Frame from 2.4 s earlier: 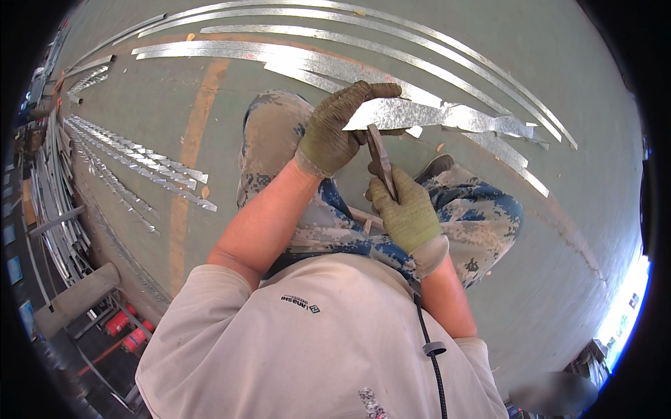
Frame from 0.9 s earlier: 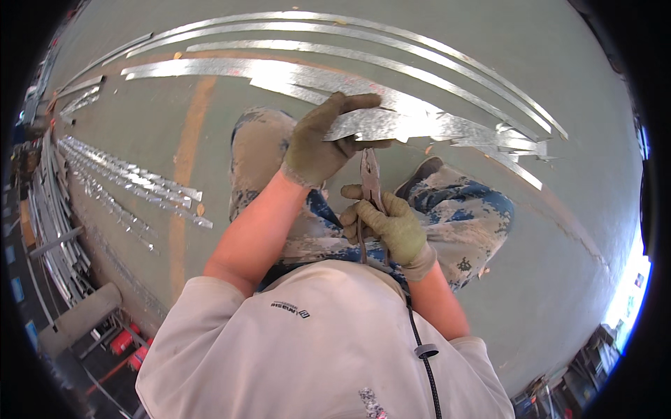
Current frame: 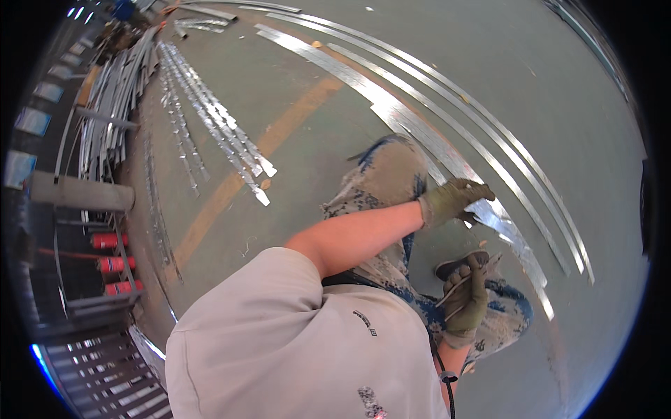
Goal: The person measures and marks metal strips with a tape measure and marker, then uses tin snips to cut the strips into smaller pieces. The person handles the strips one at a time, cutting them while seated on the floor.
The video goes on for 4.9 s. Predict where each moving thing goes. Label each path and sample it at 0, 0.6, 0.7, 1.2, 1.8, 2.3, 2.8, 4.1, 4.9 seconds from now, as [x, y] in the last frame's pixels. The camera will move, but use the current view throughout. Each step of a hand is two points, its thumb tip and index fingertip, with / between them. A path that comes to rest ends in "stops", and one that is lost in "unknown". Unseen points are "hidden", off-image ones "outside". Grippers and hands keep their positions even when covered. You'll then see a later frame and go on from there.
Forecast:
metal pliers: [472, 281] [472, 273] [470, 273] [466, 278] [494, 271] [533, 239] [513, 208] [516, 191] [512, 187]
short crimped metal strip: [498, 220] [491, 212] [490, 210] [488, 212] [498, 193] [495, 187] [488, 171] [226, 243] [222, 317]
left hand: [482, 216]/[493, 195] [486, 185]/[490, 193] [486, 184]/[489, 192] [483, 190]/[488, 187] [485, 169]/[490, 175] [478, 168]/[484, 171] [466, 157]/[471, 160] [221, 266]/[224, 258] [235, 339]/[239, 329]
right hand: [481, 272]/[471, 257] [477, 267]/[468, 253] [477, 267]/[467, 254] [479, 271]/[468, 257] [501, 259]/[494, 246] [540, 227]/[531, 214] [515, 199]/[505, 187] [509, 178]/[502, 176] [511, 177]/[496, 182]

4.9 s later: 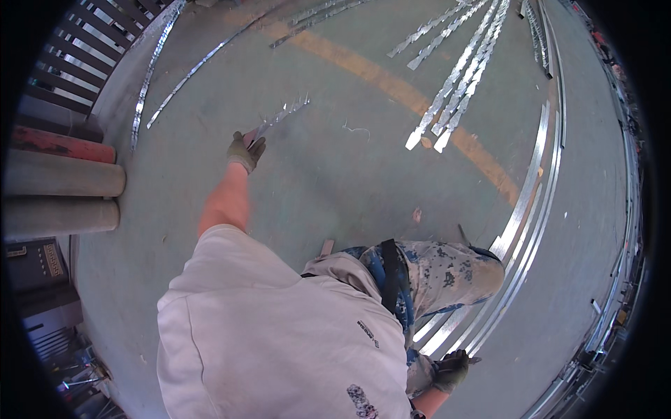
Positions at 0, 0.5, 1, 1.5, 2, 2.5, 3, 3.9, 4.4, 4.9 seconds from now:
metal pliers: [461, 363] [463, 356] [462, 362] [454, 378] [438, 386] [442, 387] [441, 388] [445, 406] [446, 395] [424, 375]
short crimped metal strip: [276, 118] [251, 135] [276, 135] [276, 135] hidden hidden hidden hidden hidden hidden
short flat metal strip: [432, 323] [432, 323] [432, 323] [432, 323] [432, 323] [452, 287] [459, 291] [521, 366] [511, 335] [517, 335]
left hand: [235, 132]/[247, 133] [211, 162]/[216, 165] [314, 210]/[316, 216] [402, 175]/[400, 177] [487, 277]/[479, 266] [449, 276]/[447, 254] [456, 272]/[455, 265] [528, 328]/[531, 328] [502, 321]/[503, 327] [496, 319]/[498, 321]
right hand: [468, 361]/[462, 351] [470, 350]/[463, 345] [471, 352]/[465, 349] [463, 379]/[465, 369] [447, 386]/[448, 377] [449, 383]/[439, 374] [446, 386]/[440, 376] [455, 407]/[456, 399] [456, 393]/[455, 386] [428, 374]/[432, 368]

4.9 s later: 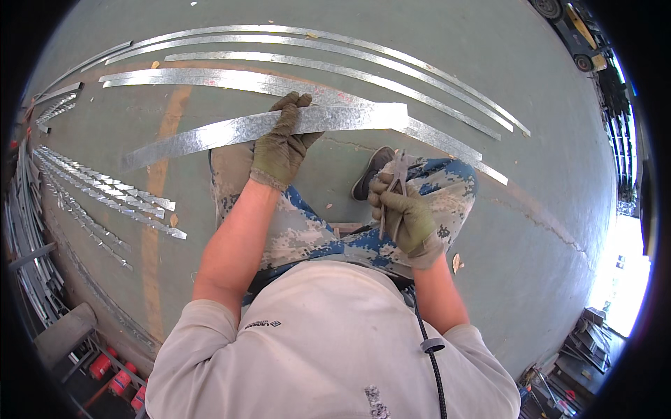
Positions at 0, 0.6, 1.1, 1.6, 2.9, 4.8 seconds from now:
metal pliers: [395, 186] [386, 168] [383, 164] [382, 163] [381, 165] [365, 157]
short flat metal strip: [267, 124] [263, 125] [268, 124] [271, 124] [287, 119] [266, 124]
left hand: [289, 108]/[295, 97] [286, 110]/[290, 99] [286, 110]/[292, 99] [285, 111]/[290, 99] [274, 114]/[277, 100] [286, 110]/[289, 98]
right hand: [390, 187]/[386, 170] [376, 186]/[370, 180] [375, 186]/[375, 176] [377, 182]/[378, 174] [382, 183]/[355, 188] [357, 176]/[356, 178]

